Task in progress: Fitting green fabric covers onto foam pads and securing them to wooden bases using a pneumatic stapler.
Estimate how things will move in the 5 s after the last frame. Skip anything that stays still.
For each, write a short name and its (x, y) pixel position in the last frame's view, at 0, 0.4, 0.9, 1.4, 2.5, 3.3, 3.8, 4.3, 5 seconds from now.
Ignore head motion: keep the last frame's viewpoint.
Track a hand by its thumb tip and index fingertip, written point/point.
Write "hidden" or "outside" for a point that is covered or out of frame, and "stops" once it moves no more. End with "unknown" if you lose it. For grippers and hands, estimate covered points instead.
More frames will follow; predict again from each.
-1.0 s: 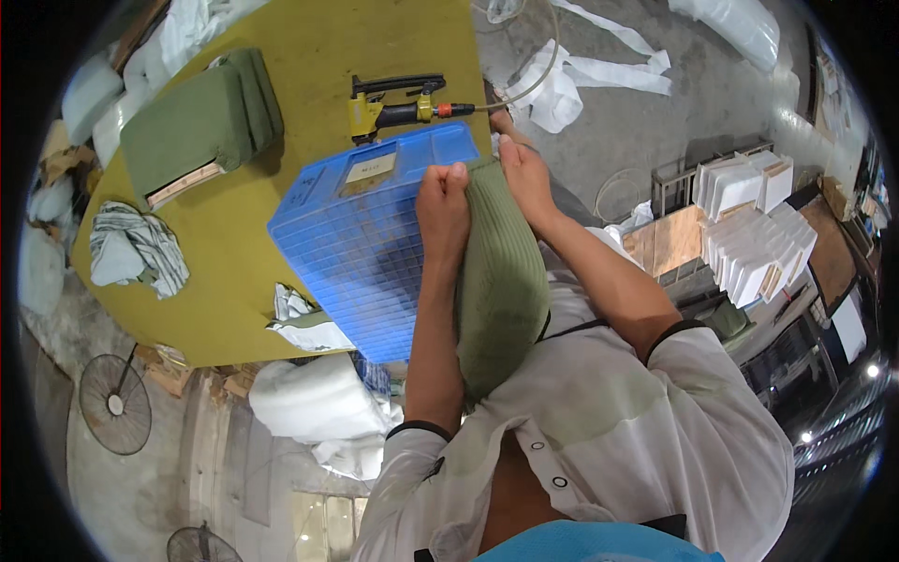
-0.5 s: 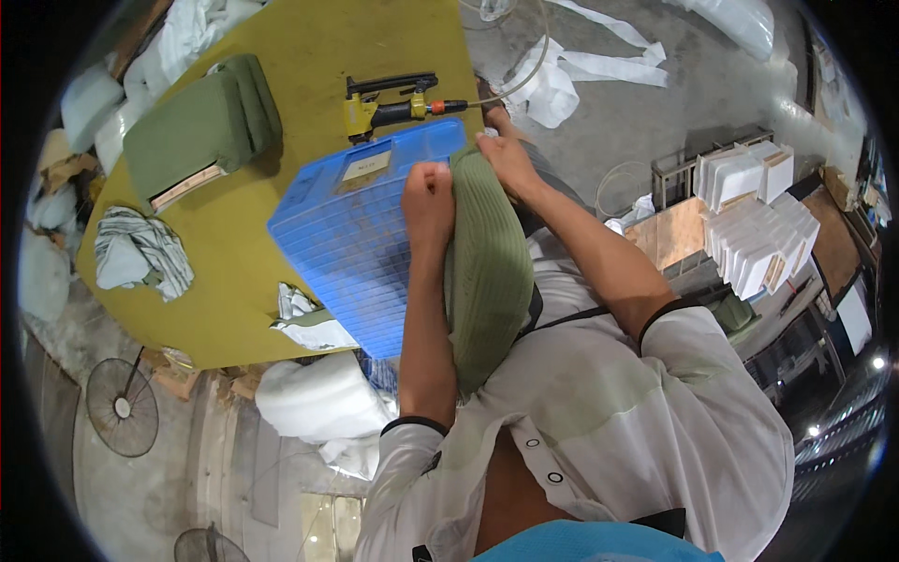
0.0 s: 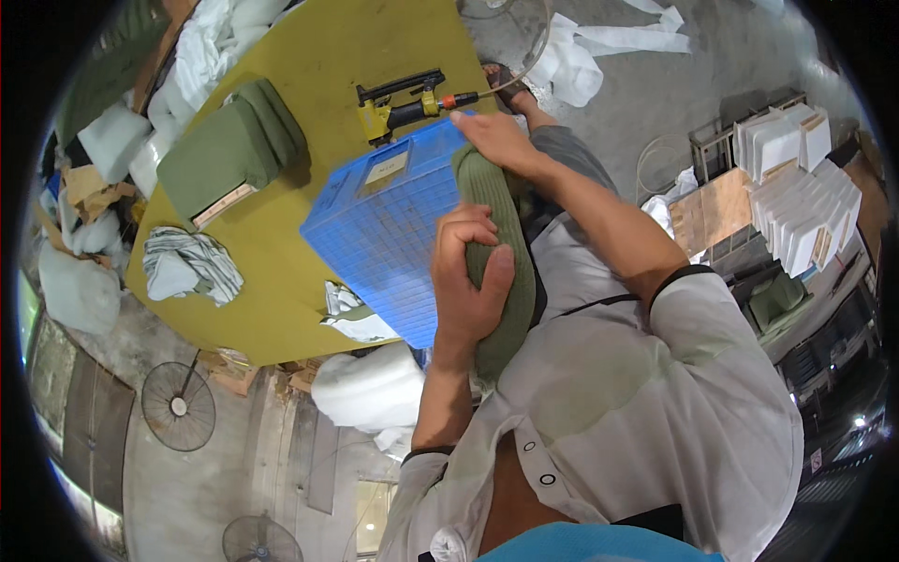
green ribbed fabric-covered cushion: (501, 260) (504, 260) (483, 303) (491, 282) (523, 343) (521, 327) (521, 310) (511, 304) (488, 335)
left hand: (506, 249)/(494, 243) (482, 246)/(477, 242) (521, 319)/(449, 304) (468, 392)/(460, 374) (537, 325)/(533, 315) (533, 319)/(531, 314) (529, 309)/(525, 307) (515, 297)/(514, 286) (506, 306)/(510, 303)
right hand: (460, 114)/(472, 129) (498, 204)/(468, 196) (474, 280)/(450, 266) (466, 208)/(443, 185) (523, 368)/(516, 348) (529, 321)/(521, 310) (523, 317)/(515, 304) (521, 315)/(509, 297) (507, 322)/(500, 311)

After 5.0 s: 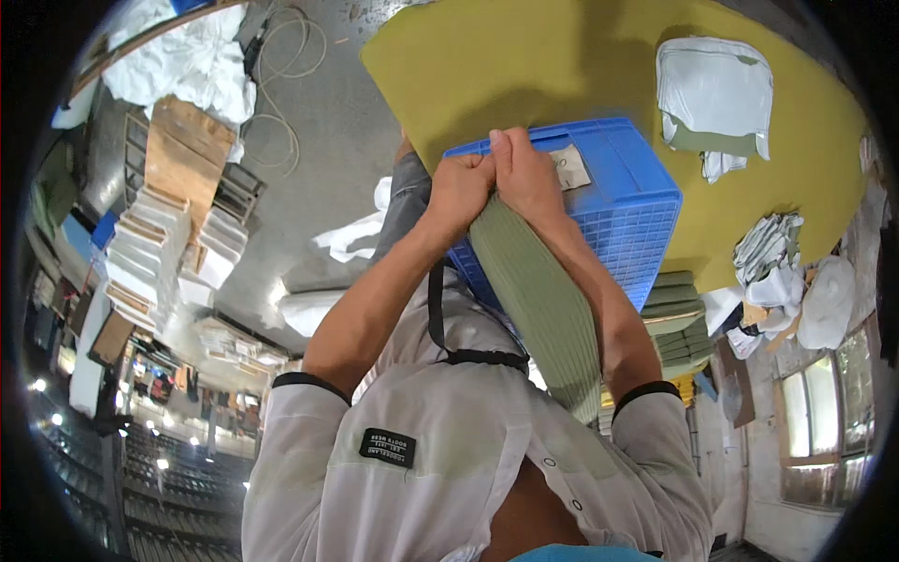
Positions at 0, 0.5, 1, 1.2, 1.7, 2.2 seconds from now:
green ribbed fabric-covered cushion: (541, 295) (507, 295) (521, 297) (529, 343) (523, 346) (519, 388)
left hand: (494, 157)/(489, 187) (494, 149)/(489, 176) (503, 241)/(513, 208) (552, 332)/(566, 307) (541, 265)/(547, 253) (517, 393)/(542, 384)
right hand: (495, 138)/(505, 143) (498, 131)/(506, 140) (513, 123)/(521, 129) (540, 146)/(543, 147) (552, 398)/(552, 372) (523, 398)/(531, 383)

